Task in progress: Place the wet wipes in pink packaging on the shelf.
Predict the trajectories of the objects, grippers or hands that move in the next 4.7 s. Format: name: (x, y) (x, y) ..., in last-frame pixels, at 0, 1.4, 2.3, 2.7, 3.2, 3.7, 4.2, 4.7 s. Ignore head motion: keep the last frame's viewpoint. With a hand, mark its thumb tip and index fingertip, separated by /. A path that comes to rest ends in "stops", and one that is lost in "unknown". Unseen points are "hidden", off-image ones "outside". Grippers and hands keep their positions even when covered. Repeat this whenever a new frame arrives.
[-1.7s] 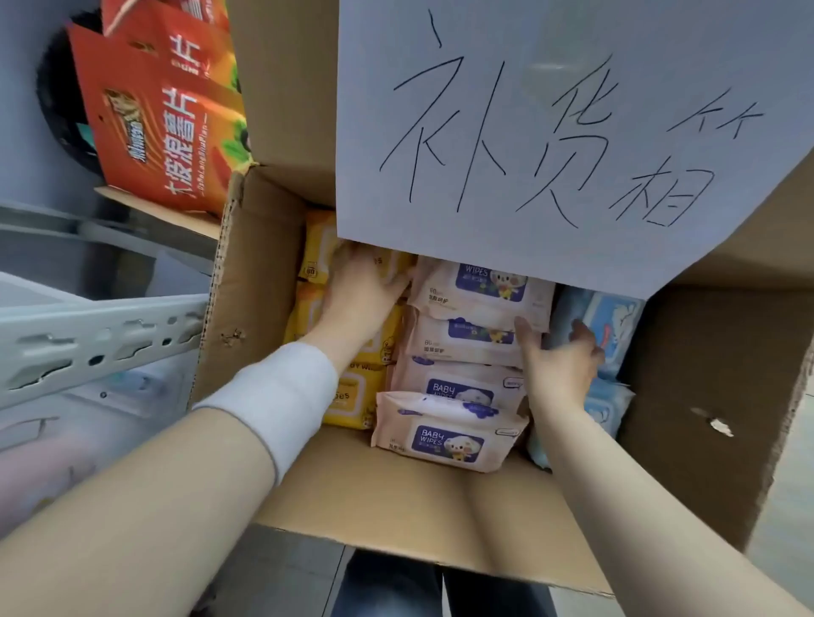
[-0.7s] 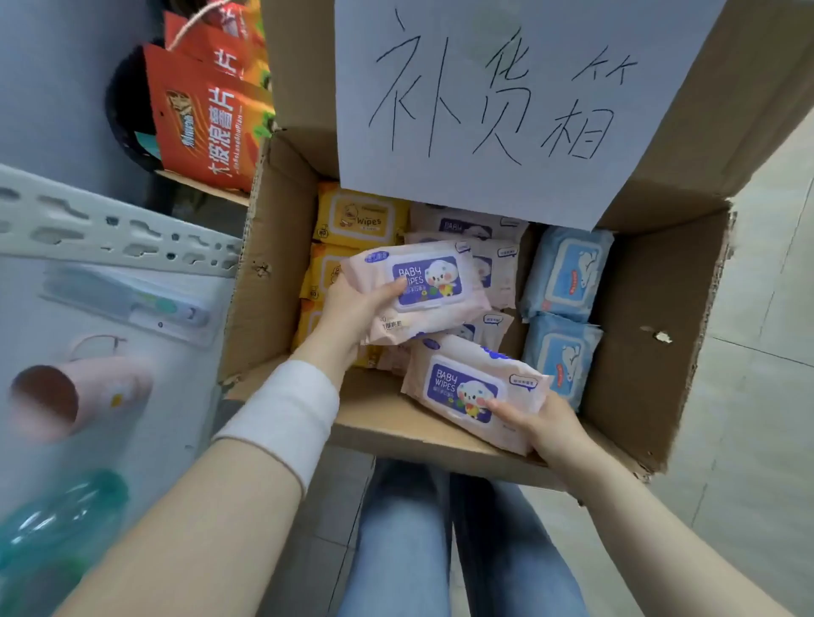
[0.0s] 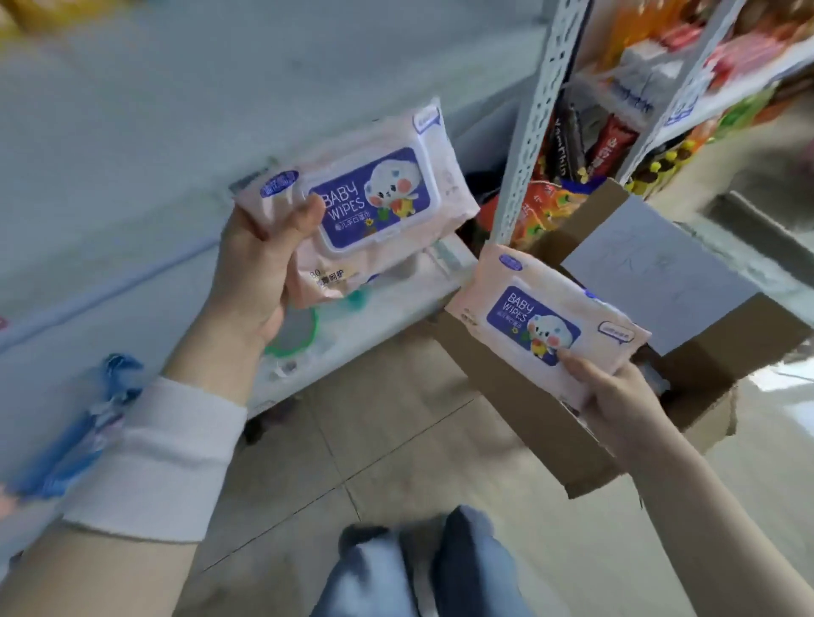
pink baby wipes pack: (362, 204) outside outside outside outside stops
pink baby wipes pack: (541, 324) outside outside outside stops
left hand: (322, 202)/(316, 183) outside outside outside (2, 42)/(7, 1) (512, 204)/(512, 186) (559, 328)/(553, 316) (575, 336)/(564, 312)
right hand: (561, 351)/(555, 325) outside outside outside (131, 65)/(140, 20) (609, 248)/(630, 240) (615, 411)/(625, 410) (557, 380)/(572, 397)

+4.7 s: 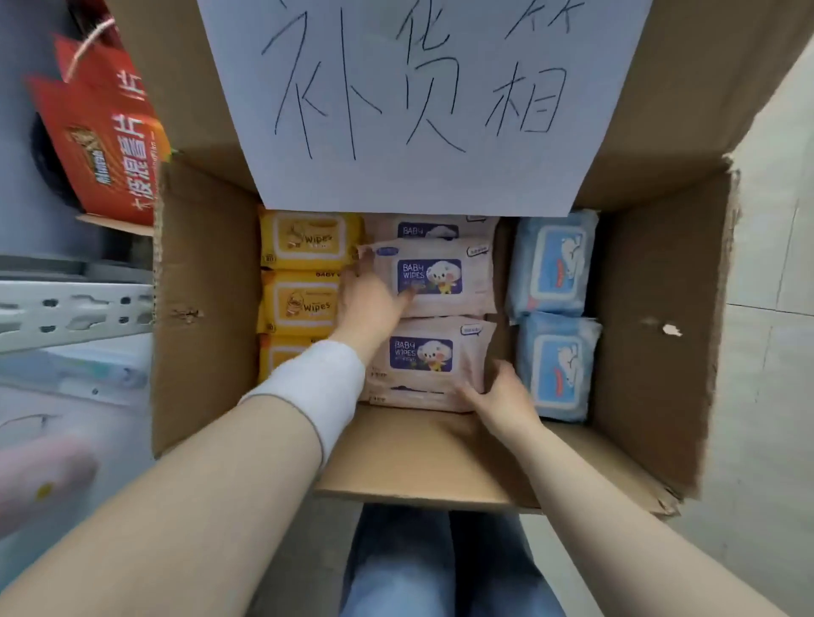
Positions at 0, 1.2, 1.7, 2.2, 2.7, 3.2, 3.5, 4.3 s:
pink baby wipes pack: (430, 276) (350, 327) hidden hidden hidden hidden hidden hidden
pink baby wipes pack: (426, 356) (541, 422) hidden hidden hidden hidden hidden hidden
left hand: (413, 284)/(367, 250) (326, 312)/(310, 317) unknown
right hand: (452, 381)/(489, 360) (547, 433)/(555, 422) unknown

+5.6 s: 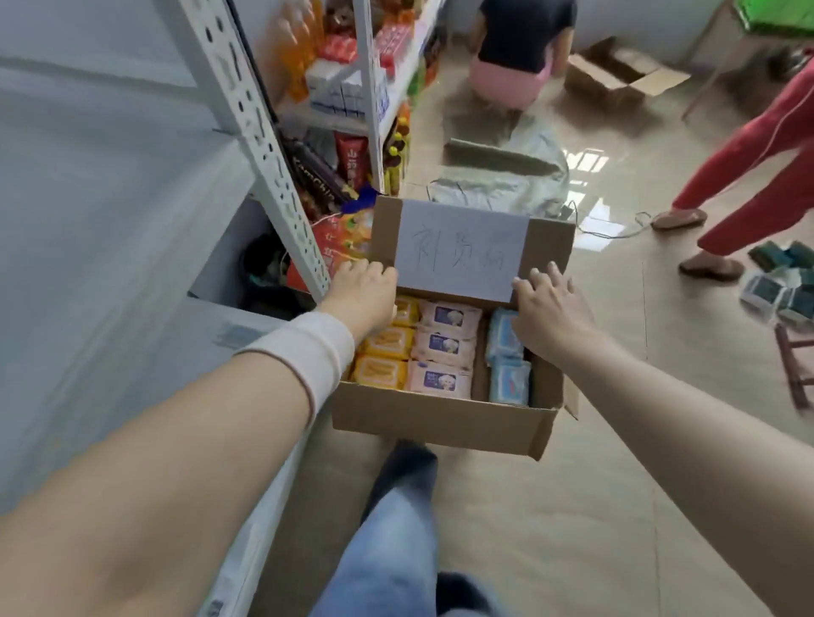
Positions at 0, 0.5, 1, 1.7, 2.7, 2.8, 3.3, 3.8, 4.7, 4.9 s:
pink baby wipes pack: (450, 318) (450, 318) (454, 319) (463, 322) (254, 428) (80, 570) hidden hidden hidden hidden
pink baby wipes pack: (445, 346) (445, 346) (447, 346) (447, 341) (468, 379) (420, 428) hidden hidden hidden hidden
left hand: (395, 298)/(389, 272) (408, 356)/(398, 346) (441, 314)/(416, 304) (456, 306)/(450, 316) (165, 434)/(167, 447) outside unknown
right hand: (520, 307)/(519, 279) (475, 381)/(484, 364) (447, 352)/(464, 355) (446, 352)/(447, 352) (492, 377)/(475, 359) (456, 410)/(433, 384) outside unknown

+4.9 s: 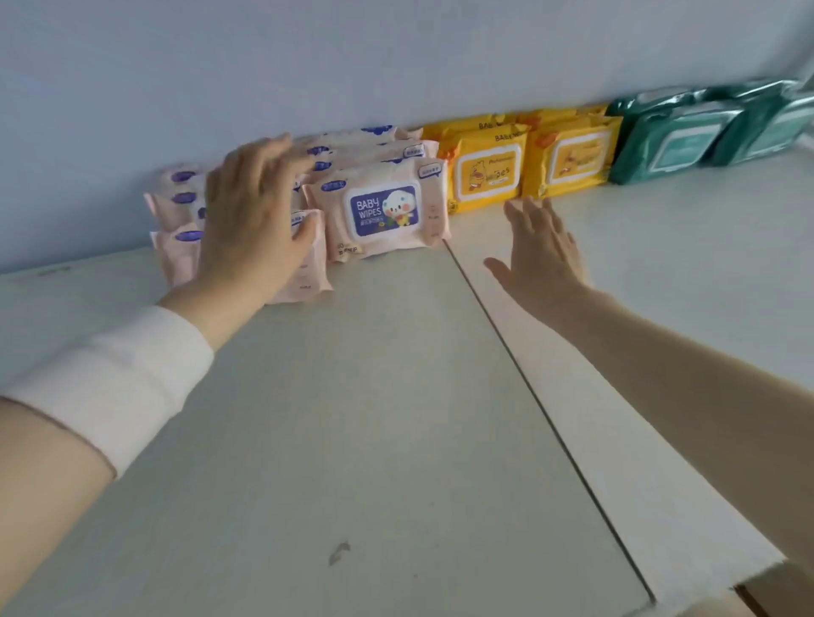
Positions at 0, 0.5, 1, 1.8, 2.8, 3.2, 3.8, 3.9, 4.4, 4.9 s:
pink baby wipes pack: hidden outside outside outside outside outside outside outside outside (283, 359)
pink baby wipes pack: outside outside outside outside outside outside outside outside outside (550, 325)
left hand: (308, 212)/(299, 159) outside outside outside outside outside outside outside outside (205, 347)/(204, 340)
right hand: (486, 252)/(512, 193) outside outside outside outside outside outside outside outside (602, 340)/(570, 315)

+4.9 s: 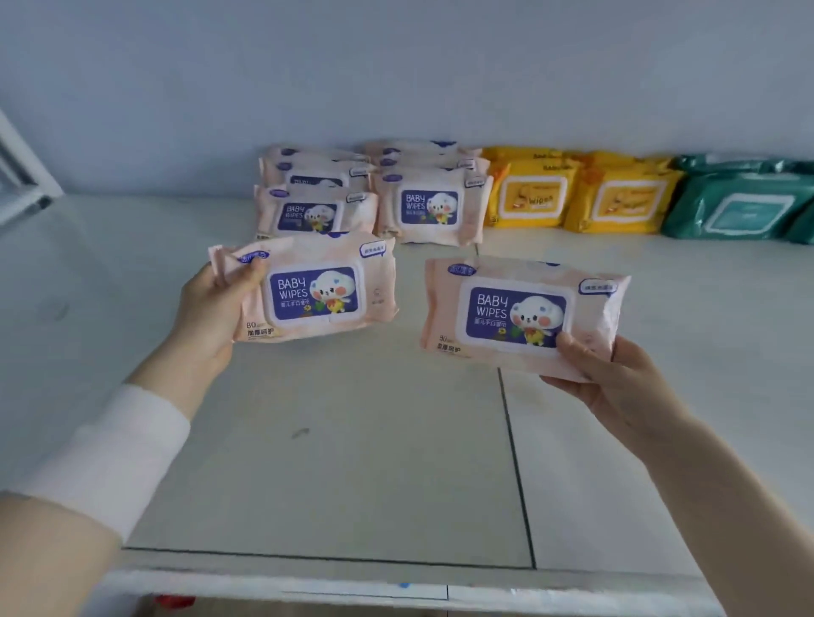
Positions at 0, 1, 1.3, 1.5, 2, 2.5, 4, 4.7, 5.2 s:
pink baby wipes pack: (312, 290) (313, 240) stops
pink baby wipes pack: (521, 315) (434, 233) stops
left hand: (262, 262)/(262, 256) (357, 204)/(354, 161) (700, 350)/(721, 308) outside outside outside outside outside outside
right hand: (563, 340)/(548, 318) (515, 270)/(563, 237) (810, 449)/outside outside outside outside outside outside outside

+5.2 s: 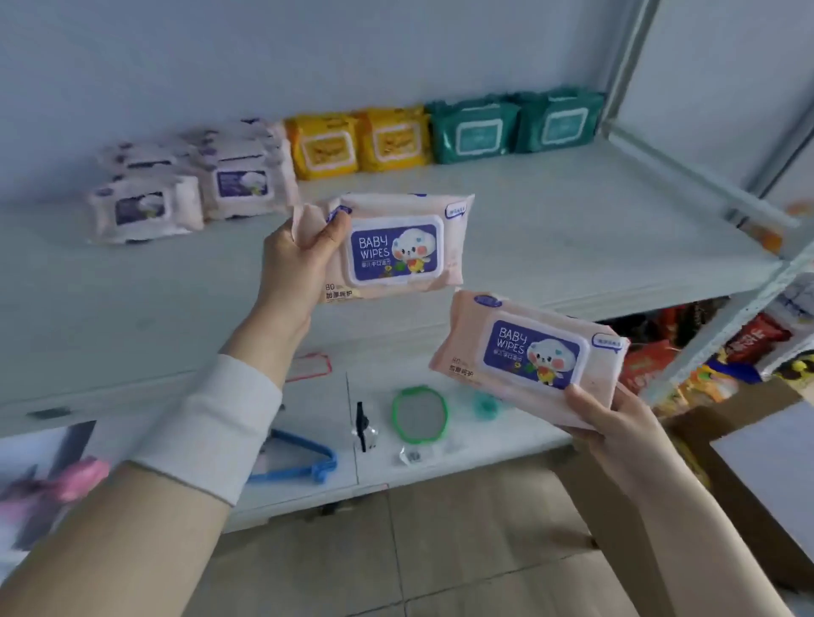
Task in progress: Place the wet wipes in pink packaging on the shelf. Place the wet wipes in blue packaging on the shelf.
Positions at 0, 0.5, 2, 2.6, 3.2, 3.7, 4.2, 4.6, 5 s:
pink baby wipes pack: (388, 248) (135, 246) hidden hidden hidden hidden hidden hidden hidden
pink baby wipes pack: (532, 356) (280, 244) hidden hidden hidden hidden hidden hidden hidden
left hand: (342, 216)/(340, 224) (81, 221)/(84, 230) (704, 373)/(722, 344) (788, 601)/(781, 578) (744, 607)/(728, 586) outside/(753, 613) outside outside outside
right hand: (571, 387)/(558, 365) (303, 253)/(304, 244) outside outside outside outside outside/(764, 580) outside/(779, 598) outside/(793, 590)

